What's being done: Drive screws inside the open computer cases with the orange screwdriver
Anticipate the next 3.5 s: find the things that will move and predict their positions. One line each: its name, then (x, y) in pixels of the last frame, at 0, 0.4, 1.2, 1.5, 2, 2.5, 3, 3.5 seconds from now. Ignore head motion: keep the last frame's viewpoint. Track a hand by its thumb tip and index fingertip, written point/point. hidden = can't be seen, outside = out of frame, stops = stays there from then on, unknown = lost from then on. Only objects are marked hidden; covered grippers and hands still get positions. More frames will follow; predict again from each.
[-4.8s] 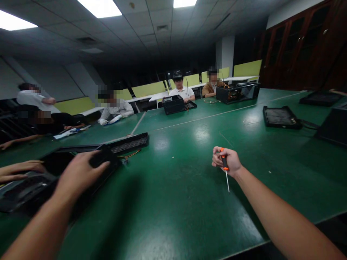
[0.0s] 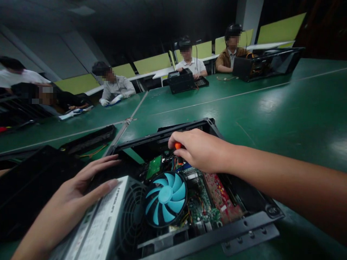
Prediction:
orange and black screwdriver: (178, 147) (179, 153) (191, 194) (186, 199) (154, 229) outside (135, 236) (123, 164)
left hand: (115, 181)/(118, 163) (115, 178)/(119, 164) (112, 181)/(119, 168) (110, 183)/(118, 170) (107, 186)/(118, 173) (103, 192)/(114, 179) stops
right hand: (176, 152)/(171, 150) (176, 158)/(172, 154) (198, 201)/(195, 211) (192, 204)/(187, 211) unknown

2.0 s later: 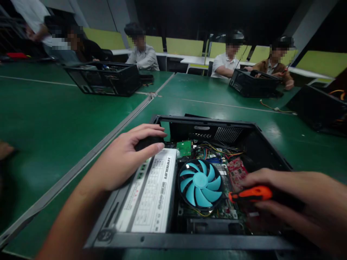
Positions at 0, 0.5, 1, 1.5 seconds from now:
orange and black screwdriver: (221, 202) (184, 224) (187, 201) (201, 130)

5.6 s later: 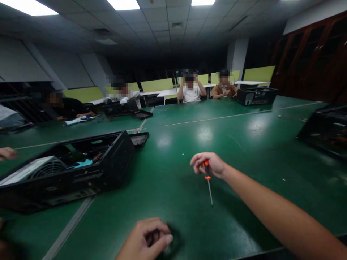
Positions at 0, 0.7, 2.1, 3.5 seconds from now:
orange and black screwdriver: (208, 173) (240, 171) (221, 171) (206, 177)
left hand: (173, 236)/(168, 244) (209, 204)/(207, 202) (226, 252)/(228, 248) (163, 181)/(163, 193)
right hand: (199, 161)/(192, 163) (236, 161)/(232, 165) (219, 168)/(215, 171) (208, 174)/(200, 177)

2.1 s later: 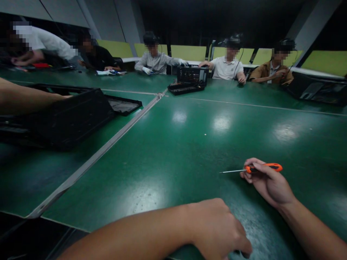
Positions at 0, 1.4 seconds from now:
orange and black screwdriver: (257, 168) (237, 170)
left hand: outside (181, 155)/(176, 167)
right hand: (255, 164)/(248, 165) (242, 166)/(227, 166)

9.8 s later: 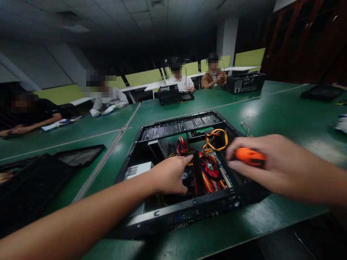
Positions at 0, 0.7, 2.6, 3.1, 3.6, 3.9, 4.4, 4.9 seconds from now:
orange and black screwdriver: hidden (220, 134) (198, 153) (198, 160) (166, 160) (160, 176) (157, 174) (162, 164)
left hand: (186, 189)/(195, 157) (185, 184)/(191, 167) unknown

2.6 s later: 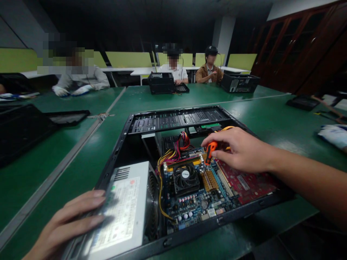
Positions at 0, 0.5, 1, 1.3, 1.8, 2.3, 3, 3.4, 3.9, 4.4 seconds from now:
orange and black screwdriver: (210, 152) (210, 160) (181, 161) (163, 181) (161, 180) (164, 164) outside (310, 193) (307, 219) (129, 189)
open computer case with black fan: (184, 177) (184, 177) (184, 177) (184, 177) (184, 177) (184, 177) (184, 177) (196, 177) (170, 186) (62, 183)
right hand: (214, 153)/(202, 150) (205, 171)/(205, 166) (187, 161)/(176, 156) (167, 183)/(155, 183) (166, 181)/(151, 181) (166, 166)/(156, 166) outside (290, 164)/(264, 157) (285, 212)/(248, 168) (87, 202)/(119, 162)

